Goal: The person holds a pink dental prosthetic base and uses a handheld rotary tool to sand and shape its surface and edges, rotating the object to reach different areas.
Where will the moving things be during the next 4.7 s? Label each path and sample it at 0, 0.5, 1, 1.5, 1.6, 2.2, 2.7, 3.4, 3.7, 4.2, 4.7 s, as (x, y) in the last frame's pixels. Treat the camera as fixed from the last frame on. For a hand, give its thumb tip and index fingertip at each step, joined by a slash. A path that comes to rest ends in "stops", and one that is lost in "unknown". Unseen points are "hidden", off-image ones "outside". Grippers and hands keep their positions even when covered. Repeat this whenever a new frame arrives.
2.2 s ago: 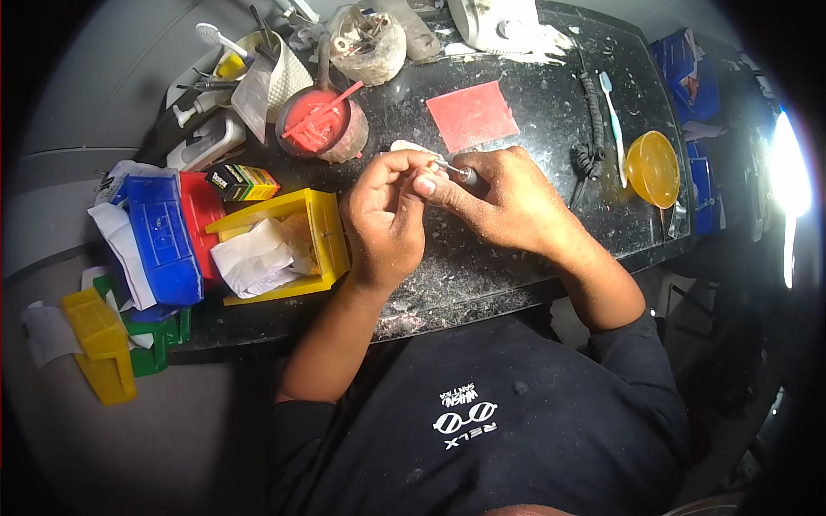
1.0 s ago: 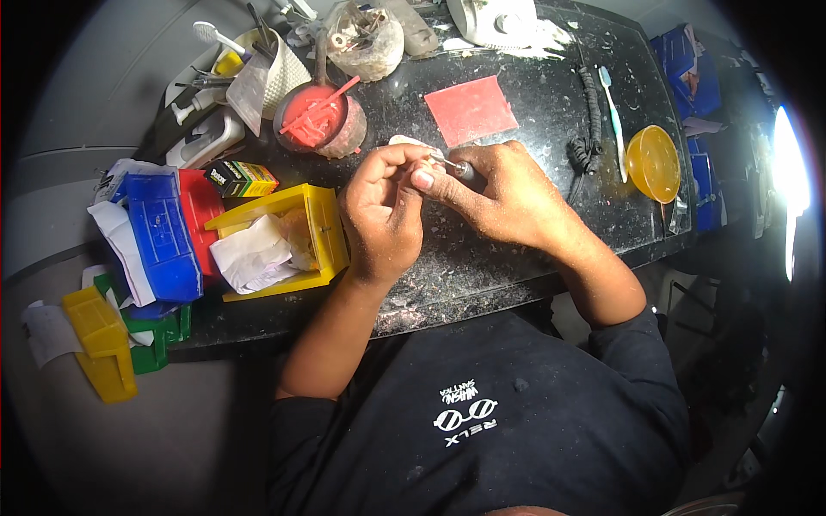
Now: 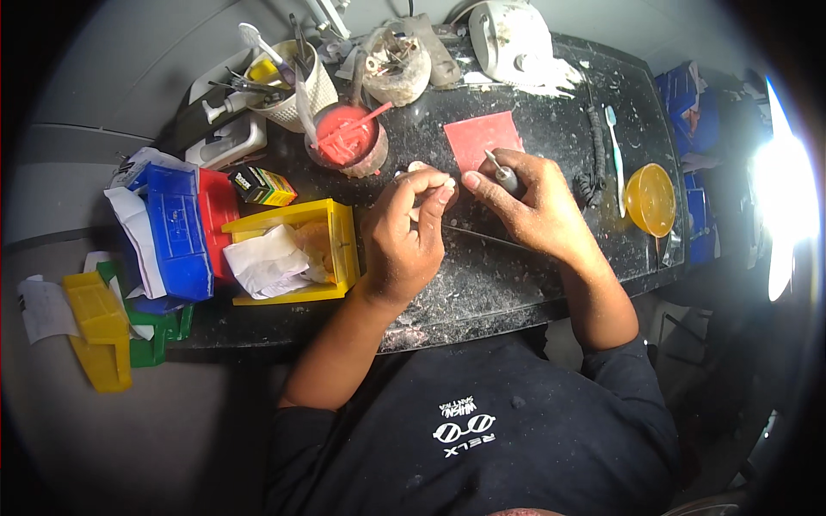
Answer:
handheld rotary tool: (506, 178) (509, 178) (512, 178) (500, 184) (499, 180) (475, 196) (473, 199) (471, 199) (477, 197) (486, 213) (485, 212)
small white denture tooth: (449, 183) (457, 185) (455, 186) (446, 180) (443, 179) (445, 180) (446, 184) (445, 185) (451, 187) (461, 207) (459, 206)
left hand: (446, 185)/(443, 179) (446, 187)/(449, 178) (450, 190)/(451, 177) (440, 184)/(439, 171) (437, 183)/(438, 171) (439, 185)/(434, 168) (445, 193)/(438, 176) (444, 190)/(437, 176) (441, 193)/(433, 173) (447, 216)/(430, 186) (451, 219)/(422, 178)
right hand: (470, 183)/(487, 186) (467, 192)/(469, 186) (467, 194)/(469, 183) (472, 194)/(472, 185) (469, 187)/(475, 186) (438, 200)/(460, 221) (436, 202)/(460, 223) (436, 197)/(465, 230) (438, 206)/(461, 222) (440, 238)/(464, 232) (442, 236)/(462, 230)

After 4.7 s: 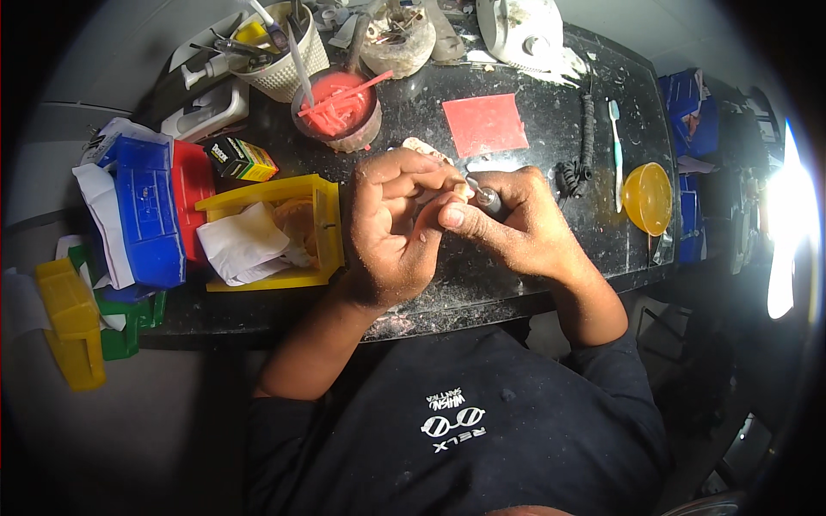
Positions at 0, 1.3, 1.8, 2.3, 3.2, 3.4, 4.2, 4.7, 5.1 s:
handheld rotary tool: (487, 199) (486, 198) (483, 195) (482, 196) (425, 174) (428, 167) (434, 148) (438, 148) (428, 145)
right hand: (439, 221)/(459, 216) (437, 215)/(464, 221) (438, 210)/(465, 221) (436, 204)/(466, 222) (404, 186)/(399, 166) (399, 178)/(405, 189) (404, 156)/(418, 179) (405, 154)/(422, 183) (401, 150)/(414, 159)

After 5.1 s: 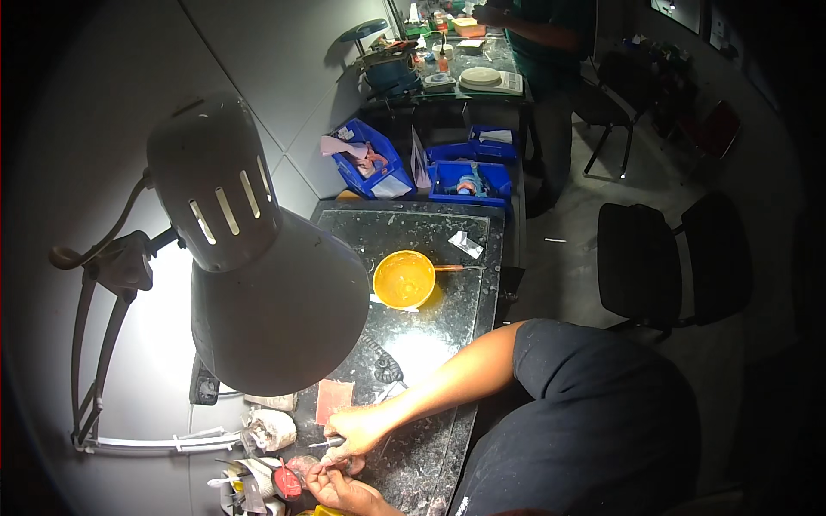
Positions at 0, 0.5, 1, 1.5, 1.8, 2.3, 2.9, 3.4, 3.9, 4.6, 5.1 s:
handheld rotary tool: (336, 441) (337, 442) (339, 444) (341, 444) (341, 444) (340, 449) (353, 435) stops
small white denture tooth: hidden hidden (327, 460) (327, 456) (327, 458) (327, 461) (334, 448) (342, 446) stops
left hand: (325, 467)/(315, 462) (325, 467)/(314, 462) (323, 465)/(313, 455) (324, 463)/(313, 453) (325, 466)/(313, 453) (328, 466)/(317, 457) (335, 455)/(326, 447) (342, 453)/(338, 451) stops
right hand: (327, 462)/(345, 447) (330, 462)/(348, 447) (338, 463)/(345, 450) (347, 463)/(347, 447) (346, 462)/(347, 446) (346, 458)/(347, 448) (337, 452)/(362, 457) (340, 460)/(368, 462) stops

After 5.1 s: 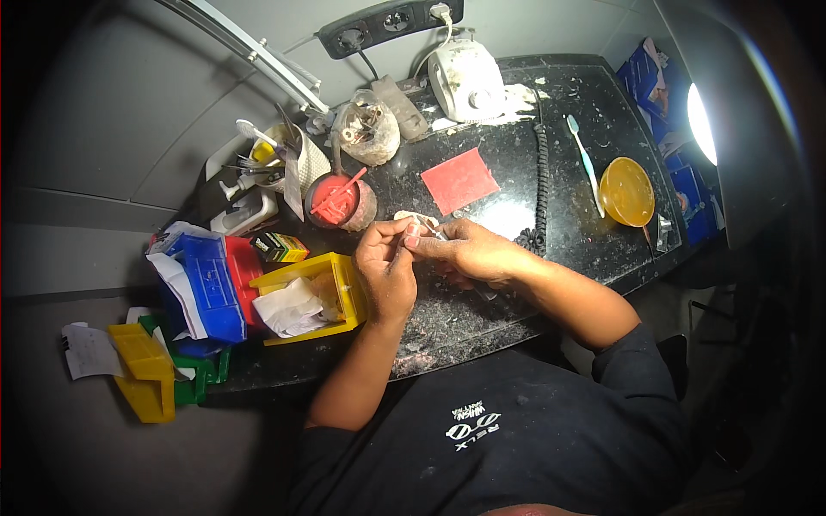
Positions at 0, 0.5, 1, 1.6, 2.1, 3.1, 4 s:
handheld rotary tool: (441, 235) (444, 235) (444, 236) (442, 236) (439, 232) (461, 210) (464, 185)
right hand: (409, 238)/(418, 266) (410, 237)/(421, 266) (410, 235)/(420, 267) (408, 235)/(422, 267) (409, 234)/(434, 267) (430, 222)/(434, 231) (459, 197)/(464, 194)

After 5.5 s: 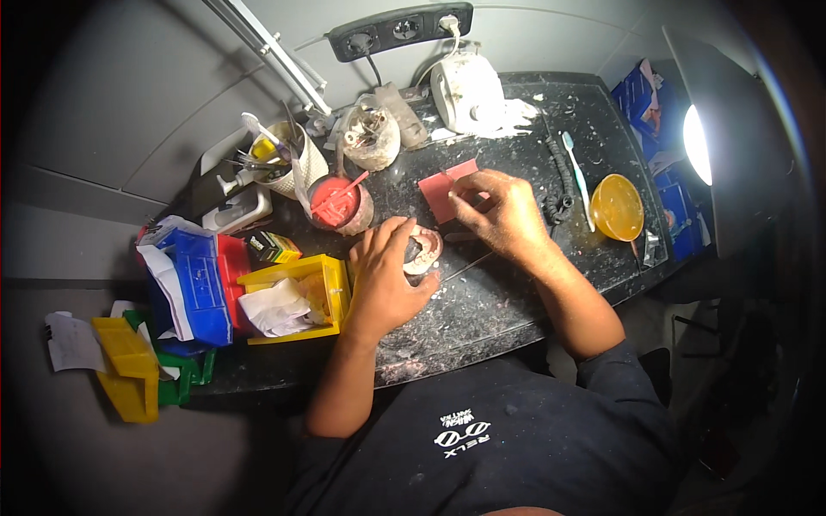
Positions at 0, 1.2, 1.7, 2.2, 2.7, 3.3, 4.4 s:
small white denture tooth: (450, 195) (429, 225) (435, 225) (438, 230) stops
dental cast with pink base: (421, 250) (437, 246) (440, 248) stops
left hand: (428, 270)/(413, 220) (457, 271)/(419, 211) (458, 278)/(417, 214) (444, 276)/(418, 212) (434, 277)/(423, 213) (443, 283)/(425, 217) (444, 280)/(423, 213)
right hand: (458, 201)/(461, 193) (438, 229)/(439, 219) (442, 230)/(441, 223) (449, 225)/(445, 230) (450, 229)/(446, 234) stops

